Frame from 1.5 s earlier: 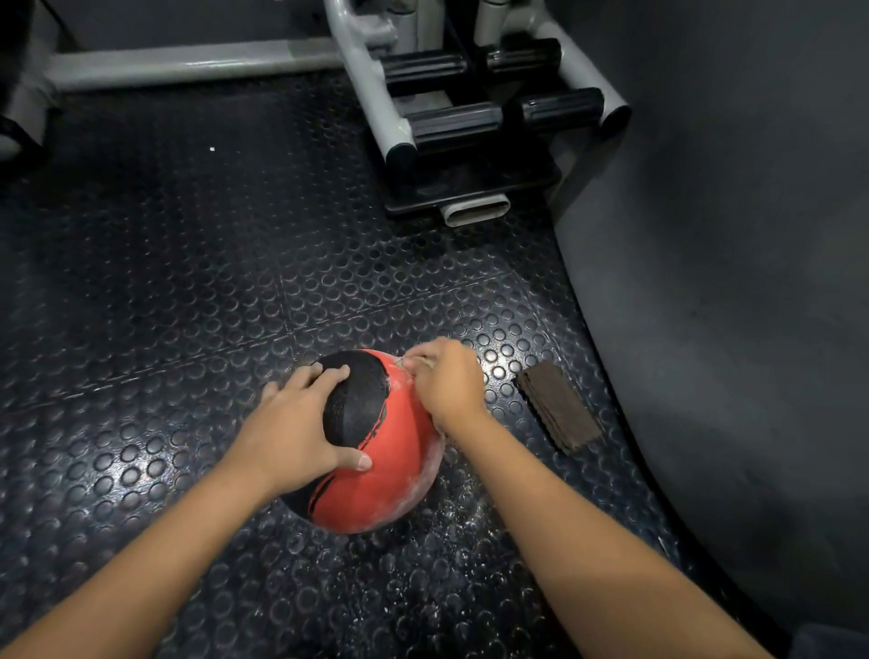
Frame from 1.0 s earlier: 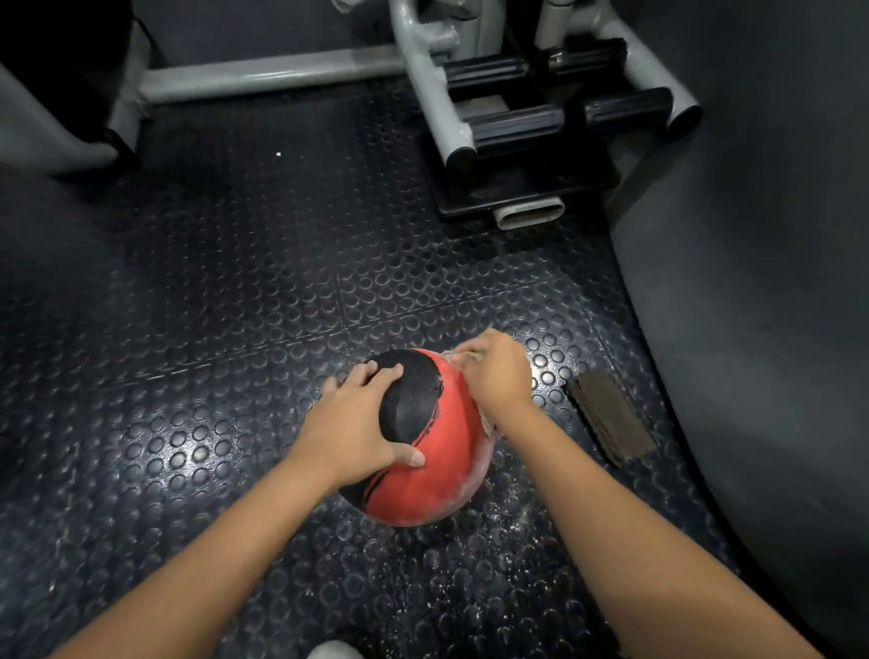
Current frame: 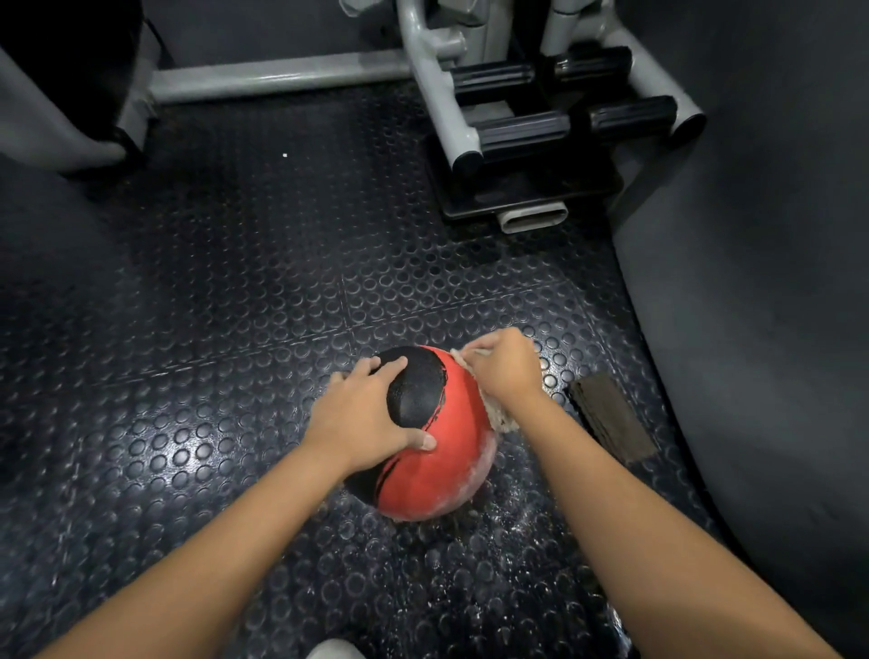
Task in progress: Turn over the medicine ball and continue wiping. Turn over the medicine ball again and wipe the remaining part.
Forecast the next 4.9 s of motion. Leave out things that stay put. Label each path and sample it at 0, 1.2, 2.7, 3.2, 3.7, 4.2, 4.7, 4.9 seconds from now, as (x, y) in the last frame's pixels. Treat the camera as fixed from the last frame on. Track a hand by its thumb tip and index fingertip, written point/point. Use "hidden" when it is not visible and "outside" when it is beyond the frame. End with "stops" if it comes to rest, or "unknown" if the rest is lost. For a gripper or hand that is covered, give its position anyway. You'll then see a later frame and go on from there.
red and black medicine ball: (415, 433) (422, 426) (423, 404) (424, 399) (421, 394) (425, 388) stops
light beige cloth: (496, 405) (523, 424) (484, 348) (487, 347) (484, 363) (495, 368) (488, 385) (502, 340)
left hand: (439, 444)/(405, 352) (474, 396)/(400, 356) (441, 398)/(416, 324) (446, 386)/(419, 319) (449, 371)/(419, 313) (446, 373)/(428, 305) (450, 365)/(416, 305) (452, 366)/(417, 306)
right hand: (457, 349)/(455, 354) (540, 417)/(522, 406) (481, 352)/(463, 352) (486, 352)/(467, 347) (477, 371)/(463, 347) (483, 375)/(475, 352) (482, 391)/(471, 370) (505, 346)/(484, 334)

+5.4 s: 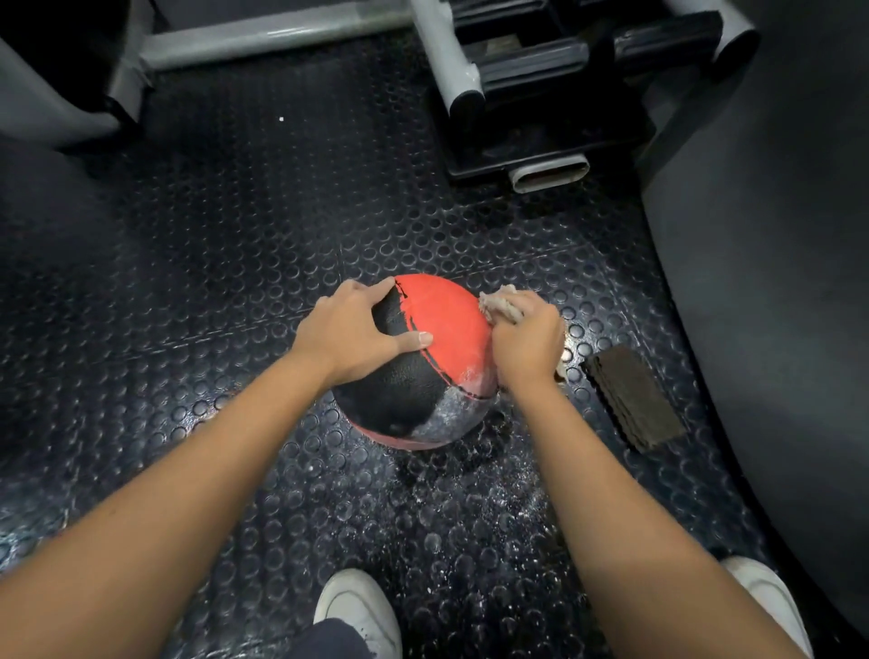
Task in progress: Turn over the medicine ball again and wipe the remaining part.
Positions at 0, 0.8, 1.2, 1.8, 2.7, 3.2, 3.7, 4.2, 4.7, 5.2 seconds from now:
red and black medicine ball: (415, 361) (417, 356) (409, 354) (408, 355) (417, 347) stops
light beige cloth: (502, 307) (487, 349) (457, 342) (474, 357) (486, 347) (484, 343) (500, 336) (515, 353) (516, 365) (495, 375)
left hand: (432, 331)/(393, 273) (437, 313)/(387, 269) (418, 308)/(370, 280) (416, 311)/(363, 277) (435, 293)/(375, 274) (428, 279)/(371, 294) (423, 276)/(370, 297) (435, 286)/(373, 284) (429, 284)/(372, 293) (420, 276)/(368, 294)
right hand: (506, 317)/(485, 301) (484, 362)/(474, 330) (459, 357)/(443, 322) (473, 371)/(464, 336) (484, 359)/(471, 329) (479, 350)/(471, 324) (488, 336)/(487, 317) (507, 352)/(506, 331) (505, 362)/(507, 340) (479, 383)/(490, 350)

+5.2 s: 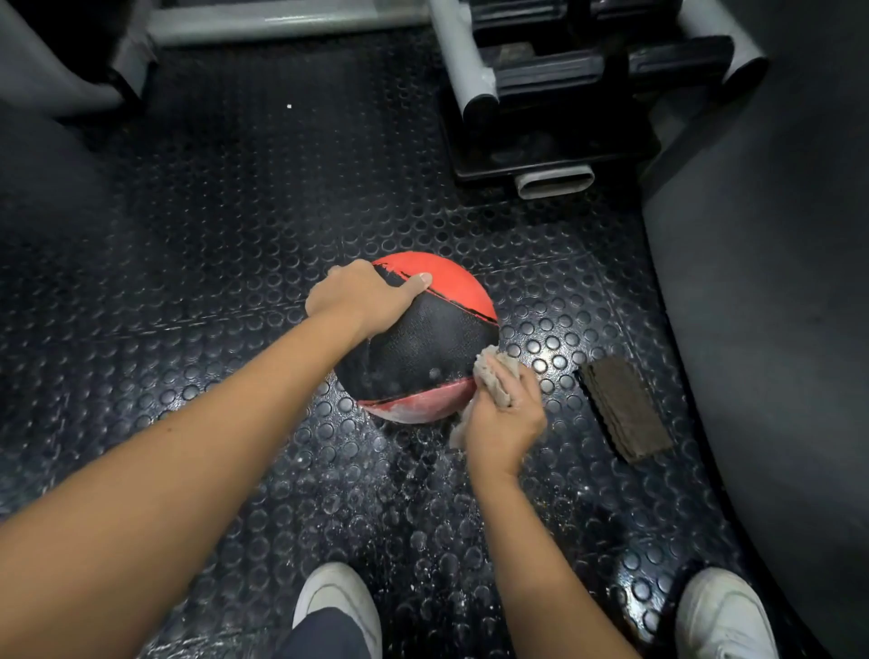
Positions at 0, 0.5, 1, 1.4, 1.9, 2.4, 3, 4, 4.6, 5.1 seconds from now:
red and black medicine ball: (417, 337) (416, 338) (416, 338) (419, 344) (422, 370) (396, 369) (379, 367) (372, 360) stops
light beige cloth: (493, 376) (480, 371) (463, 379) (508, 368) (515, 382) (481, 402) (455, 326) (449, 337) (423, 382) (420, 400)
left hand: (426, 273)/(370, 287) (425, 274)/(366, 288) (429, 275)/(371, 288) (432, 291)/(373, 286) (445, 360)/(400, 283) (428, 330)/(360, 281) (403, 315)/(381, 278) (397, 292)/(370, 269) (385, 286)/(361, 267) (385, 282)/(359, 265)
right hand: (476, 383)/(490, 352) (467, 382)/(471, 347) (464, 398)/(449, 362) (493, 366)/(500, 340) (508, 342)/(503, 342) (481, 351)/(471, 368) (434, 329)/(439, 309) (418, 320)/(417, 307) (402, 379)/(403, 365) (402, 400)/(402, 380)

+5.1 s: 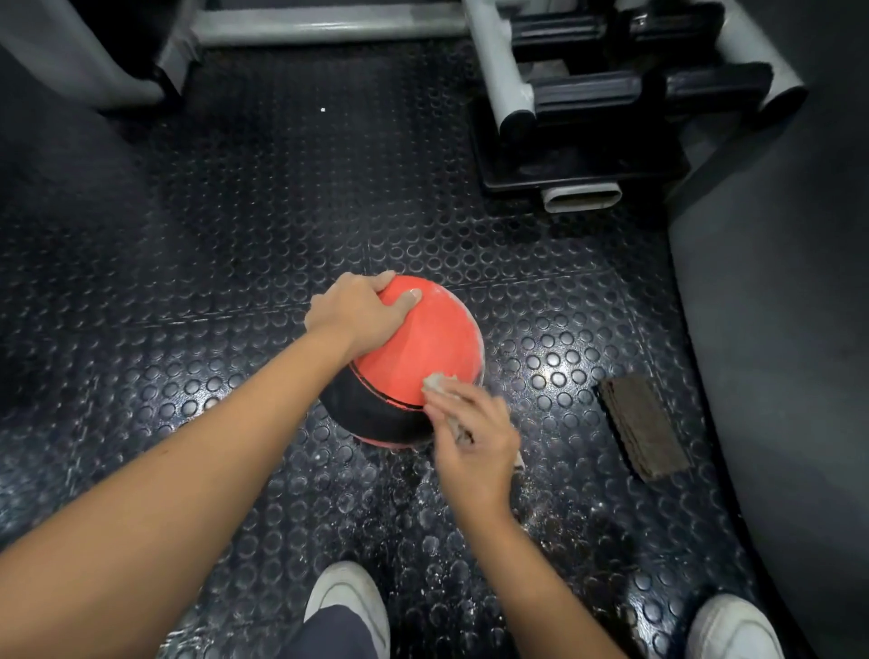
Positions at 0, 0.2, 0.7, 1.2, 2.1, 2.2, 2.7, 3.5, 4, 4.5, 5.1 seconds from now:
red and black medicine ball: (403, 361) (403, 363) (400, 362) (403, 364) (401, 374) (400, 377) (400, 384) (394, 390) (395, 394) stops
light beige cloth: (448, 406) (490, 360) (480, 401) (481, 407) (484, 434) (485, 395) (494, 388) (481, 360) (484, 360) (492, 362) (502, 390)
left hand: (416, 288)/(390, 270) (416, 293)/(389, 271) (408, 289)/(381, 271) (417, 295)/(392, 273) (416, 319)/(401, 284) (413, 328)/(401, 287) (419, 350)/(411, 300) (424, 360)/(415, 309) (432, 396)/(420, 315) stops
right hand: (430, 405)/(431, 386) (468, 347)/(467, 335) (475, 357)/(476, 343) (481, 357)/(480, 345) (473, 397)/(471, 387) (473, 354)/(469, 348) (471, 375)/(473, 350) (457, 356)/(448, 349) (457, 357)/(452, 346) (466, 354)/(463, 349) (475, 374)/(474, 379)

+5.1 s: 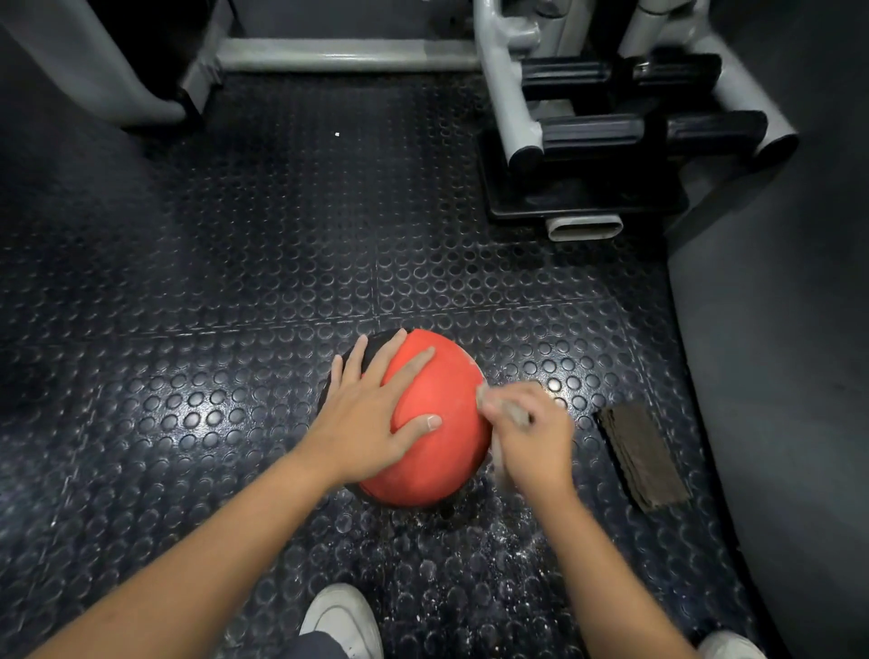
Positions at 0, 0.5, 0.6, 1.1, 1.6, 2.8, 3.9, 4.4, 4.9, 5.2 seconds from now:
red and black medicine ball: (406, 417) (406, 423) (405, 424) (412, 441) (418, 439) (423, 431) (428, 438) (426, 437) (433, 428) (439, 421)
light beige cloth: (506, 416) (496, 379) (505, 424) (507, 408) (509, 396) (516, 409) (495, 330) (514, 315) (525, 321) (499, 311)
left hand: (439, 416)/(431, 342) (437, 433)/(439, 362) (435, 432)/(439, 361) (451, 484)/(457, 408) (460, 477)/(466, 404) (418, 422)/(356, 365) (425, 458)/(352, 368) (425, 452)/(348, 364) (431, 433)/(350, 355) (443, 406)/(359, 337)
right hand: (480, 399)/(480, 404) (466, 347)/(464, 350) (481, 386)/(480, 386) (475, 369)/(474, 367) (468, 357)/(471, 356) (499, 367)/(507, 352) (433, 357)/(415, 362) (445, 336)/(430, 339) (459, 334)/(432, 337) (446, 349)/(418, 362)

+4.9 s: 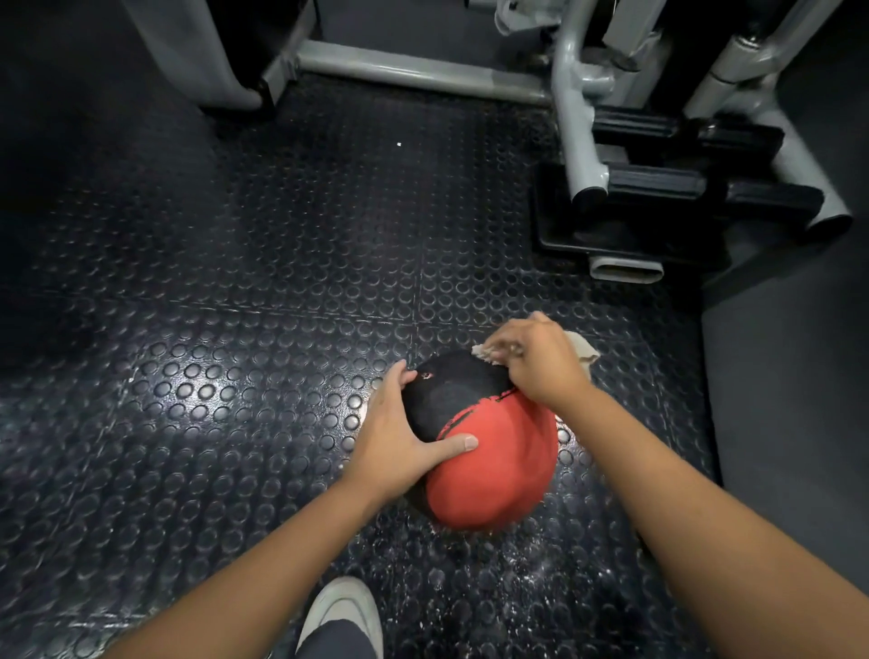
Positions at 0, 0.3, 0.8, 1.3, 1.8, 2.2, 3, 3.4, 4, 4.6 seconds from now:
red and black medicine ball: (478, 439) (484, 433) (497, 428) (496, 430) (499, 431) (503, 430) (499, 414) (501, 411) (490, 434) (475, 427)
light beige cloth: (576, 352) (557, 338) (630, 359) (596, 352) (571, 348) (600, 361) (576, 377) (590, 387) (588, 415) (579, 437)
left hand: (478, 443)/(406, 357) (493, 419)/(415, 341) (510, 451)/(454, 345) (512, 453)/(440, 350) (520, 454)/(451, 348) (519, 455)/(451, 348) (503, 420)/(450, 353) (514, 416)/(453, 350) (459, 429)/(435, 356) (482, 397)/(457, 338)
right hand: (509, 354)/(483, 353) (499, 366)/(471, 374) (549, 359)/(534, 358) (523, 353)/(500, 359) (504, 372)/(481, 388) (541, 373)/(509, 379) (561, 371)/(550, 363) (575, 384)/(569, 373) (596, 361)/(568, 360) (574, 403)/(579, 390)

